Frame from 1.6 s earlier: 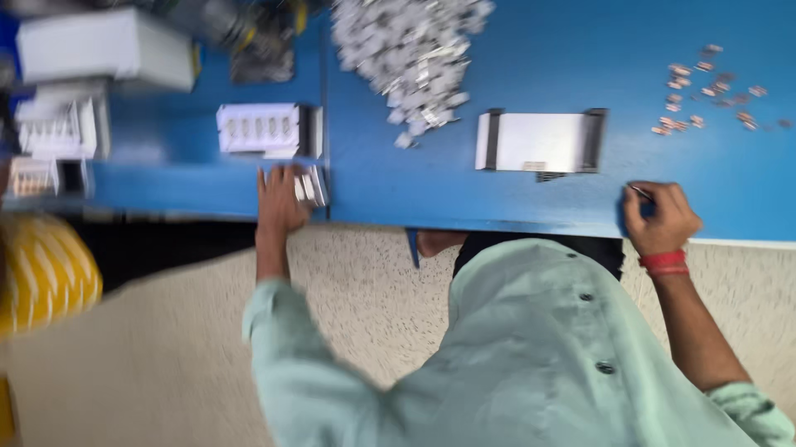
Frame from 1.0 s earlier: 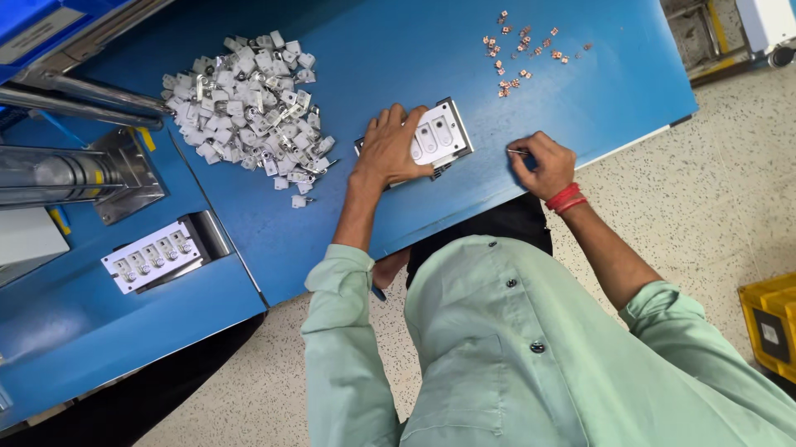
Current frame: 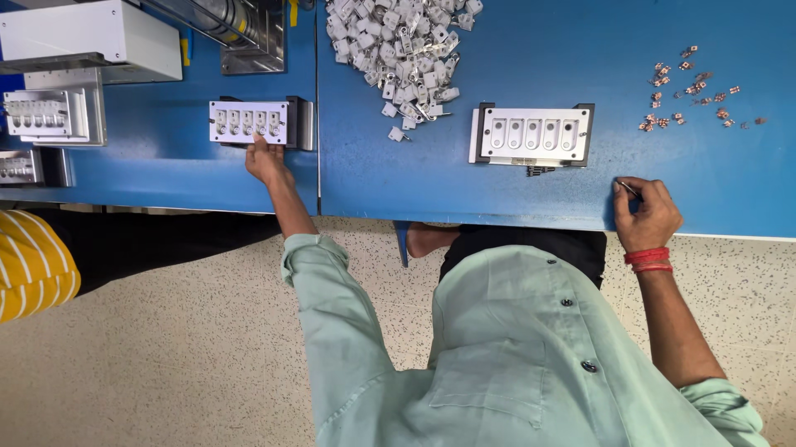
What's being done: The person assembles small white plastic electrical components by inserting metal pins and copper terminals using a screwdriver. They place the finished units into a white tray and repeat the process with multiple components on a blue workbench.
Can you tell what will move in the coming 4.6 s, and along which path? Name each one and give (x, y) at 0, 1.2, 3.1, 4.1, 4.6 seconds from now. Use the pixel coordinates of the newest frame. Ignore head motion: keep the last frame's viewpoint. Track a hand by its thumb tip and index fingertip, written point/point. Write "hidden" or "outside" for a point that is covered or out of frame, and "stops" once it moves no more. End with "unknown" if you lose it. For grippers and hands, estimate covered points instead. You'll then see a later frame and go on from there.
black tweezers: (628, 189) (655, 194) stops
left hand: (253, 130)/(258, 128) outside unknown
right hand: (619, 187)/(622, 186) (646, 190)/(649, 189) (650, 192)/(652, 191) (647, 184)/(647, 185) (647, 202)/(655, 189)

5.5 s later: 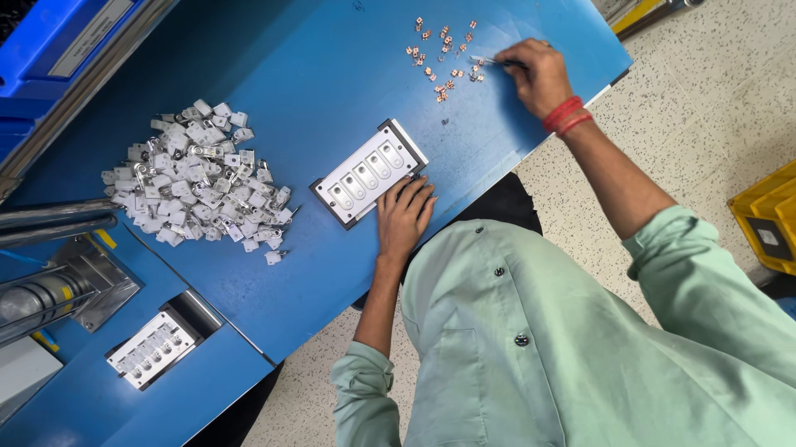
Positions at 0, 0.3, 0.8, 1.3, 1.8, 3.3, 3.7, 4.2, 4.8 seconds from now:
black tweezers: (502, 63) (471, 104) (468, 152) (458, 149) (463, 153) (418, 199) (403, 209) (413, 213) (418, 202)
white plastic component: (274, 257) (274, 257) (274, 257) (274, 257) (274, 257) (274, 257) (274, 257) (274, 257) (346, 217)
cluster of copper terminals: (444, 89) (429, 147) (423, 144) stops
left hand: (434, 200)/(429, 187) (435, 200)/(431, 188) (433, 199)/(428, 190) (413, 208)/(410, 200) (422, 218)/(418, 209) (403, 206)/(410, 199) (403, 211)/(409, 207) (391, 221)/(390, 215) (339, 236)/(337, 224)
right hand: (509, 69)/(496, 62) (491, 100)/(474, 97) (455, 168)/(456, 144) (444, 164)/(450, 147) (448, 171)/(447, 151) (421, 203)/(407, 193) (406, 216)/(392, 205) (414, 224)/(401, 217) (406, 225)/(405, 213)

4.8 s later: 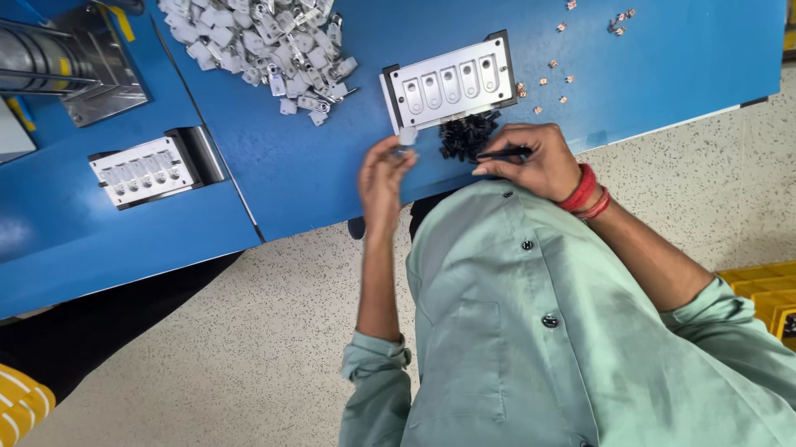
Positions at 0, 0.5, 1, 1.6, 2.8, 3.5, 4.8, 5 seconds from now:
black tweezers: (504, 153) (525, 152) (521, 156) (514, 149) (512, 168) (554, 138) (494, 176) (505, 166)
white plastic component: (407, 138) (438, 134) (451, 159) (481, 161) (472, 160) (419, 97) stops
left hand: (386, 155)/(390, 142) (447, 163)/(436, 137) (461, 163)/(448, 144) (488, 167)/(489, 141) (487, 162)/(488, 141) (426, 111)/(406, 83) (474, 166)/(481, 166) (392, 105)/(391, 96)
right hand: (480, 172)/(483, 159) (504, 166)/(510, 154) (496, 174)/(502, 162) (492, 165)/(500, 149) (516, 187)/(516, 176) (552, 142)/(560, 132) (496, 169)/(482, 156) (499, 171)/(489, 161)

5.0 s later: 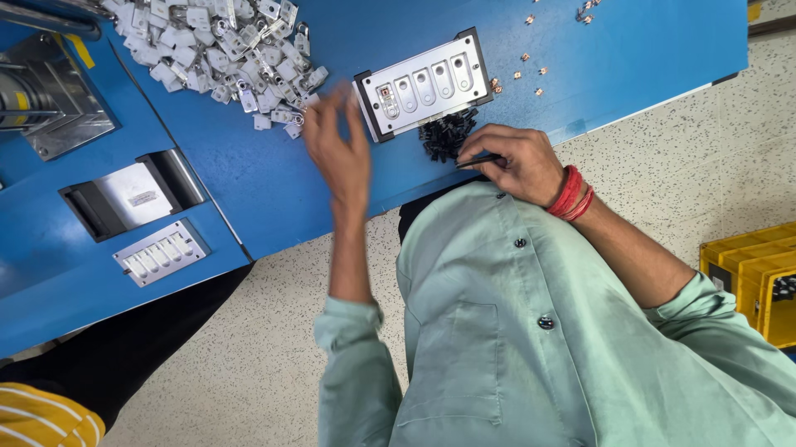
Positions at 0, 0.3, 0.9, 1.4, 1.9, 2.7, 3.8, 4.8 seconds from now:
black tweezers: (480, 160) (481, 161) (474, 164) (480, 147) (495, 158) (480, 157) (480, 156) (527, 149)
white plastic component: hidden hidden (351, 130) (442, 150) (441, 156) (440, 154) (440, 155) (399, 85)
left hand: (359, 106)/(357, 98) (330, 96)/(324, 85) (366, 141)/(342, 123) (445, 162)/(437, 134) (458, 159)/(456, 137) (452, 158)/(457, 133) (452, 160)/(455, 134) (418, 97)/(392, 71)
right hand: (475, 166)/(463, 157) (472, 169)/(466, 160) (463, 178)/(459, 165) (464, 163)/(467, 149) (500, 170)/(498, 161) (484, 176)/(482, 161) (475, 169)/(471, 157) (529, 160)/(533, 144)

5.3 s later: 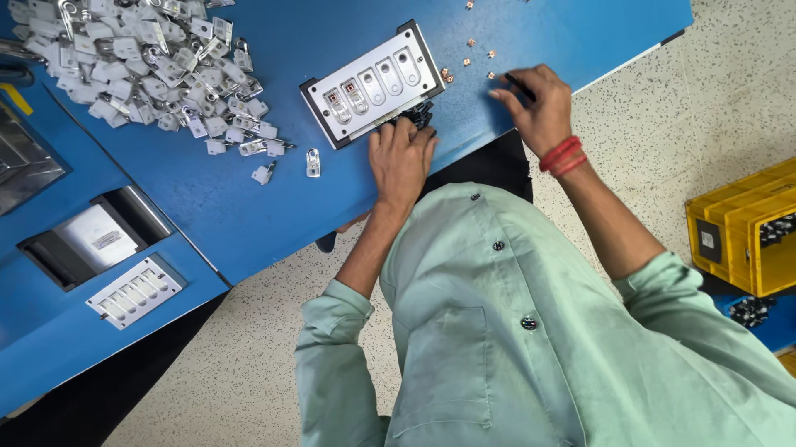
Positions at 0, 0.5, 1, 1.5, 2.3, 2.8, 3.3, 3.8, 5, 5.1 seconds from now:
black tweezers: (517, 86) (470, 151) (459, 162) (465, 150) (448, 163) (476, 139) (532, 108) (509, 52) (463, 151) (458, 148)
white plastic component: (312, 163) (312, 163) (355, 166) (395, 169) (412, 159) (373, 86) stops
white plastic component: (262, 174) (262, 174) (262, 174) (262, 174) (262, 174) (262, 174) (262, 174) (262, 174) (274, 179) (291, 180)
left hand: (439, 143)/(432, 128) (440, 153)/(441, 141) (341, 173)/(333, 154) (415, 161)/(393, 153) (423, 158)/(422, 135) (389, 95)/(365, 68) (444, 123)/(431, 116) (449, 124)/(440, 117) (282, 181)/(266, 177) (286, 184)/(280, 174)
right hand: (494, 96)/(506, 80) (472, 145)/(466, 134) (445, 175)/(440, 164) (438, 173)/(441, 160) (457, 178)/(452, 172) (469, 147)/(473, 140) (519, 111)/(515, 105) (487, 62)/(499, 45) (451, 165)/(447, 147) (446, 164)/(441, 147)

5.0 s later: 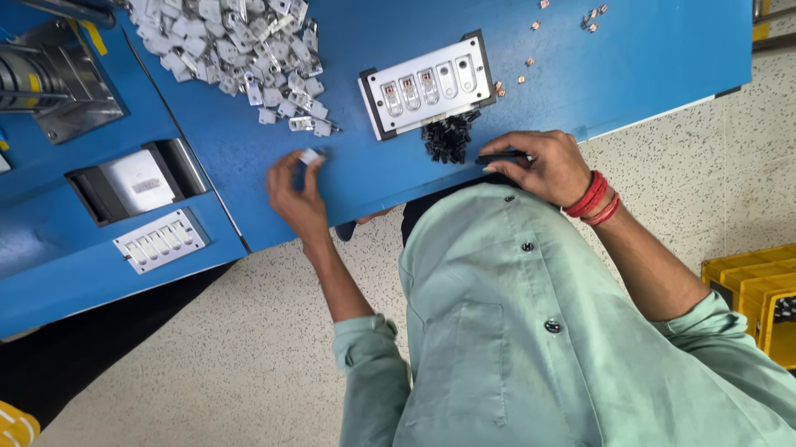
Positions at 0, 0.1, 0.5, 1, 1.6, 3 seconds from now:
black tweezers: (502, 156) (499, 152) (498, 144) (530, 141) (524, 136) (503, 143)
white plastic component: (311, 156) (328, 160) (443, 76) (469, 78) (493, 134) (463, 129)
left hand: (318, 160)/(303, 153) (322, 163)/(318, 152) (388, 143)/(394, 112) (473, 106)/(462, 68) (496, 149)/(505, 112) (466, 139)/(470, 111)
right hand: (489, 168)/(487, 150) (485, 166)/(482, 149) (477, 158)/(477, 141) (508, 149)/(512, 136) (494, 146)/(506, 133) (515, 167)/(519, 158)

